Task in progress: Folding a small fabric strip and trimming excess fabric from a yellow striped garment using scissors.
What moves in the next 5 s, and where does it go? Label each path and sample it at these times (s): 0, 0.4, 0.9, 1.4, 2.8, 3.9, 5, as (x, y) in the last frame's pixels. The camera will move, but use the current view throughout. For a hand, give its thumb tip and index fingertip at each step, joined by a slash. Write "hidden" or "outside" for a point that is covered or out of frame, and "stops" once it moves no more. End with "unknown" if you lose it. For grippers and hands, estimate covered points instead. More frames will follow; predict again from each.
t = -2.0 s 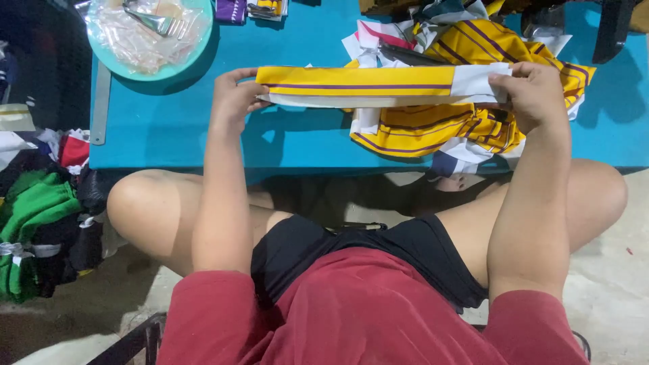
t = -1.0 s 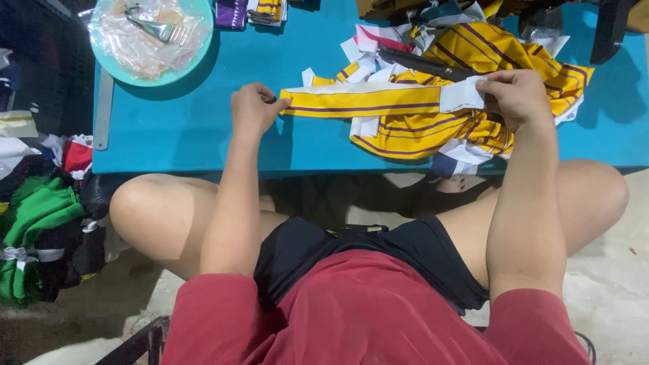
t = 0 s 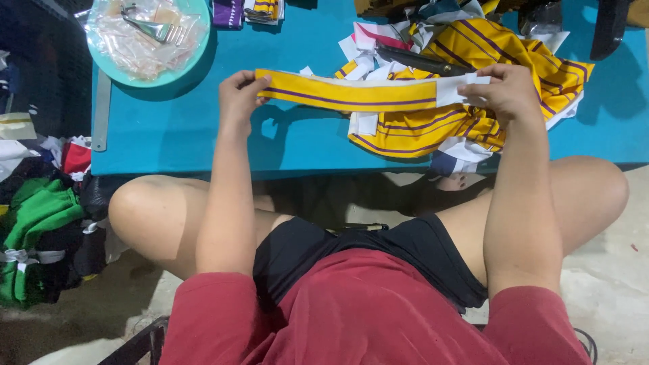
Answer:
yellow fabric strip with purple stripe and white end: (369, 95) (362, 83) (339, 102) (366, 108) (370, 111) (370, 114) (358, 112)
left hand: (270, 76)/(267, 78) (256, 72)/(252, 74) (271, 59)/(269, 54) (374, 111)/(368, 101) (377, 119)/(376, 101) (375, 117)/(367, 72) (322, 108)/(319, 105)
right hand: (461, 88)/(471, 79) (468, 74)/(473, 69) (419, 87)/(413, 74) (379, 109)/(375, 90) (374, 106)/(381, 87) (375, 109)/(374, 87) (404, 110)/(386, 94)

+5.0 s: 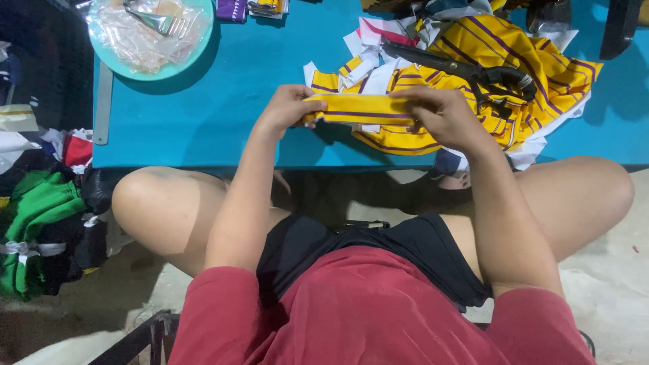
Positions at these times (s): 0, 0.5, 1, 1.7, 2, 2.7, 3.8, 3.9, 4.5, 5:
yellow fabric strip with purple stripe and white end: (363, 109) (364, 106) (368, 107) (367, 113) (361, 143) (351, 96) (329, 95) (331, 97) (333, 90) (336, 99)
left hand: (326, 104)/(323, 102) (333, 101)/(315, 81) (373, 117)/(369, 105) (369, 114)/(366, 109) (369, 121)/(366, 117) (294, 74)/(293, 79) (270, 61)/(268, 64) (273, 62)/(271, 65) (271, 61)/(267, 66) (276, 60)/(273, 68)
right hand: (409, 108)/(391, 91) (401, 97)/(400, 96) (376, 100)/(363, 96) (372, 110)/(375, 66) (371, 144)/(358, 133) (401, 104)/(390, 97) (378, 122)/(374, 108) (376, 126)/(366, 102) (382, 115)/(372, 99) (385, 130)/(370, 124)

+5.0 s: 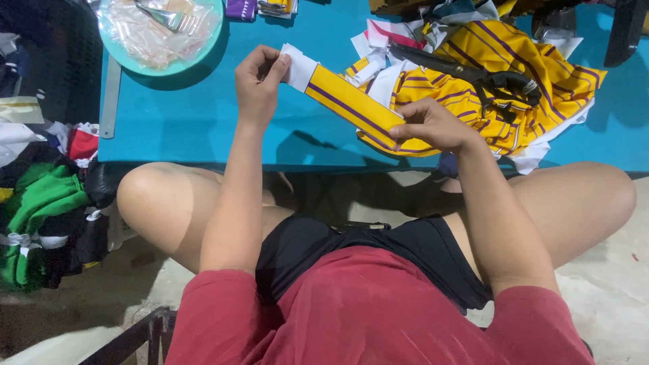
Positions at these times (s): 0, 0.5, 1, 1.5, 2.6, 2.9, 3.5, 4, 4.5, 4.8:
yellow fabric strip with purple stripe and white end: (345, 98) (348, 87) (343, 97) (341, 91) (372, 110) (375, 116) (375, 119) (380, 116) (386, 113) (380, 118)
left hand: (287, 58)/(283, 66) (285, 59)/(284, 70) (286, 57)/(287, 70) (278, 54)/(281, 62) (352, 89)/(348, 95) (377, 109)/(376, 113) (377, 107)/(386, 115) (369, 94)/(376, 105) (371, 121)/(362, 108) (377, 123)/(368, 114)
right hand: (392, 131)/(377, 124) (404, 99)/(396, 100) (392, 123)/(383, 135) (391, 116)/(385, 118) (395, 96)/(396, 96) (380, 107)/(382, 106) (382, 105)/(380, 109) (394, 98)/(388, 101) (415, 100)/(414, 97) (397, 108)/(400, 102)

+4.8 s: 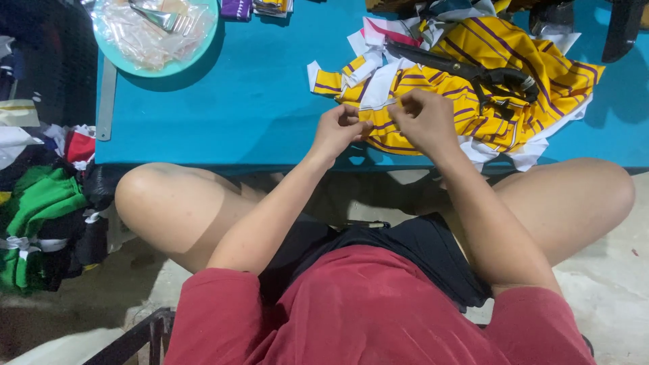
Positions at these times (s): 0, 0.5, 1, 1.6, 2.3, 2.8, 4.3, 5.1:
yellow fabric strip with purple stripe and white end: (377, 117) (370, 118) (374, 120) (364, 109) (382, 100) (384, 118) (359, 68) outside
left hand: (374, 121)/(365, 112) (364, 116)/(366, 112) (370, 121)/(371, 115) (360, 108)/(363, 112) (378, 112)/(379, 106) (372, 109)/(374, 113) (288, 52)/(288, 58) (295, 60)/(293, 64)
right hand: (394, 107)/(397, 100) (375, 118)/(382, 111) (378, 117)/(381, 114) (359, 136)/(360, 124) (390, 97)/(385, 103) (382, 119)/(380, 113) (355, 57)/(355, 58) outside

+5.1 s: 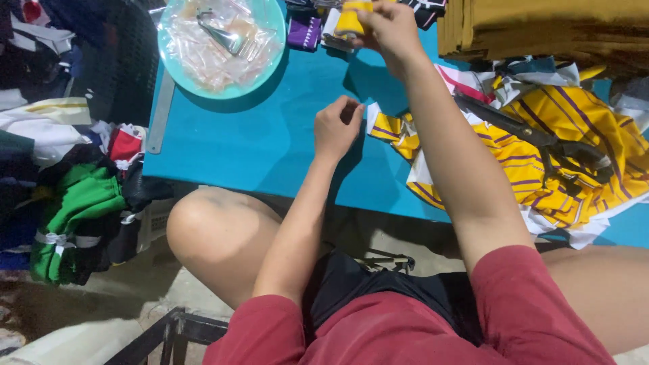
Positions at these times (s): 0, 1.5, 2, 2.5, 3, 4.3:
yellow striped garment: (532, 157) (532, 157) (532, 157) (532, 157) (569, 168) (542, 173)
black scissors: (537, 139) (537, 139) (537, 139) (537, 139) (537, 139) (561, 128)
left hand: (363, 107)/(359, 109) (366, 111)/(364, 117) (368, 109)/(365, 116) (383, 112)/(380, 114) (467, 158)/(466, 150) (485, 170)/(474, 163)
right hand: (360, 13)/(356, 13) (352, 46)/(344, 21) (369, 60)/(366, 28) (554, 176)/(555, 132) (512, 198)/(516, 173) (563, 154)/(585, 136)

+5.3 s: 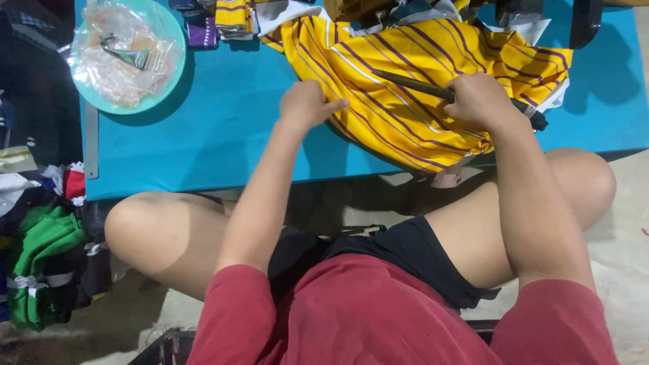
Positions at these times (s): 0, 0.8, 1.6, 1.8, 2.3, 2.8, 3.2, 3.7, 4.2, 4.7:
yellow striped garment: (416, 91) (397, 104) (402, 98) (396, 93) (387, 86) (382, 96) (381, 96) (376, 90) (374, 91) (376, 76)
black scissors: (451, 95) (443, 110) (442, 92) (442, 105) (442, 77) (436, 109) (436, 105) (445, 73) (452, 100) (477, 50)
left hand: (342, 100)/(319, 114) (292, 80)/(276, 70) (314, 19)/(307, 7) (344, 119)/(323, 123) (286, 87)/(296, 81) (304, 90)/(311, 88) (326, 106)/(320, 120) (327, 124)/(329, 120) (326, 123)/(326, 118) (323, 113)/(315, 94)
right hand: (446, 112)/(442, 96) (420, 122)/(428, 128) (435, 110)/(433, 78) (430, 125)/(427, 96) (422, 83)/(428, 69) (423, 132)/(414, 103) (427, 127)/(418, 95) (423, 83)/(435, 72) (436, 120)/(441, 94) (444, 55)/(461, 49)

